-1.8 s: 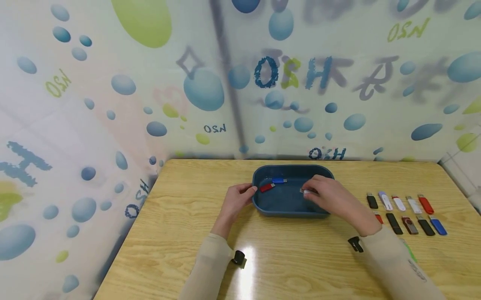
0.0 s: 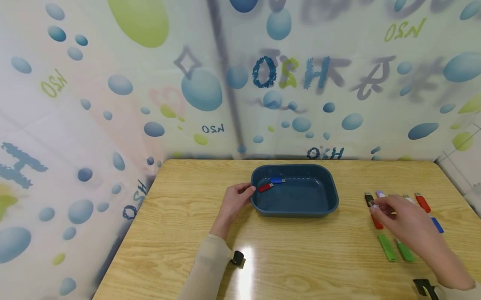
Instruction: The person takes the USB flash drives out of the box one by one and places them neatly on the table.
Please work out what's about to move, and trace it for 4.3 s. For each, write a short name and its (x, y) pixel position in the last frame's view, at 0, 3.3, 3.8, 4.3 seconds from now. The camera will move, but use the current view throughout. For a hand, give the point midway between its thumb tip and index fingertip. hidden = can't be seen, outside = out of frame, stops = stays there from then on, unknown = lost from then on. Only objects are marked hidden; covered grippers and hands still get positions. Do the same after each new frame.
white USB flash drive: (374, 208) hidden hidden (420, 251)

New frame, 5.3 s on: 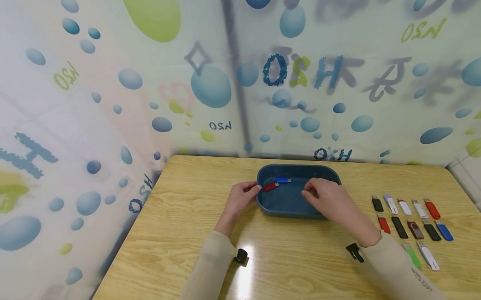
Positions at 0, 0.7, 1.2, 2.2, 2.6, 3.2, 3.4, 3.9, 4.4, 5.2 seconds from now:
dark red USB flash drive: (271, 187) (271, 187) (269, 188) (277, 191) (281, 192) (296, 190) (305, 190) (328, 192) (355, 197) (407, 215)
right hand: (301, 195) (275, 190) (266, 189) (273, 192) (280, 197) (291, 193) (299, 192) (321, 195) (349, 199) (402, 216)

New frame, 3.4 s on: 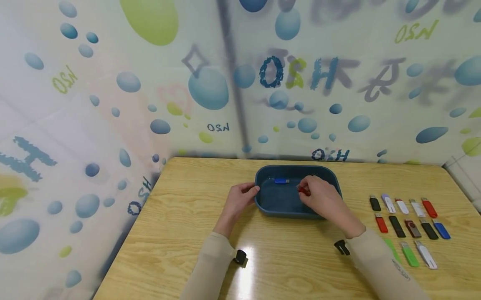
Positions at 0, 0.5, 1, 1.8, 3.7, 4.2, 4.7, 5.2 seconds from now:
dark red USB flash drive: (303, 190) (325, 192) (352, 196) (403, 214) hidden hidden (443, 259) (443, 259)
right hand: (297, 192) (318, 195) (346, 198) (399, 215) unknown

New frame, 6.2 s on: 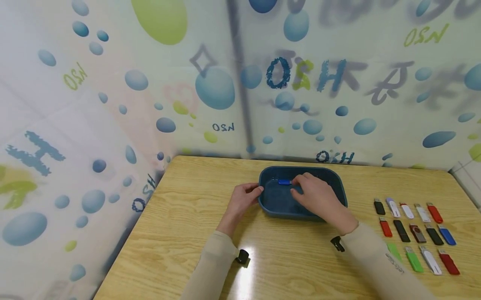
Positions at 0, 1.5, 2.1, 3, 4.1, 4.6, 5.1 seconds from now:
blue USB flash drive: (285, 182) hidden hidden (294, 190) (341, 184) (374, 199) (401, 209)
right hand: (289, 189) (279, 193) (291, 192) (293, 195) (333, 187) (364, 200) (393, 209)

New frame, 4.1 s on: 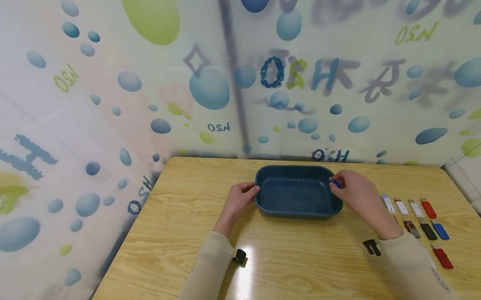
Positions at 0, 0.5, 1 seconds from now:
blue USB flash drive: (336, 182) (368, 196) (396, 206)
right hand: (328, 185) (359, 198) (387, 206)

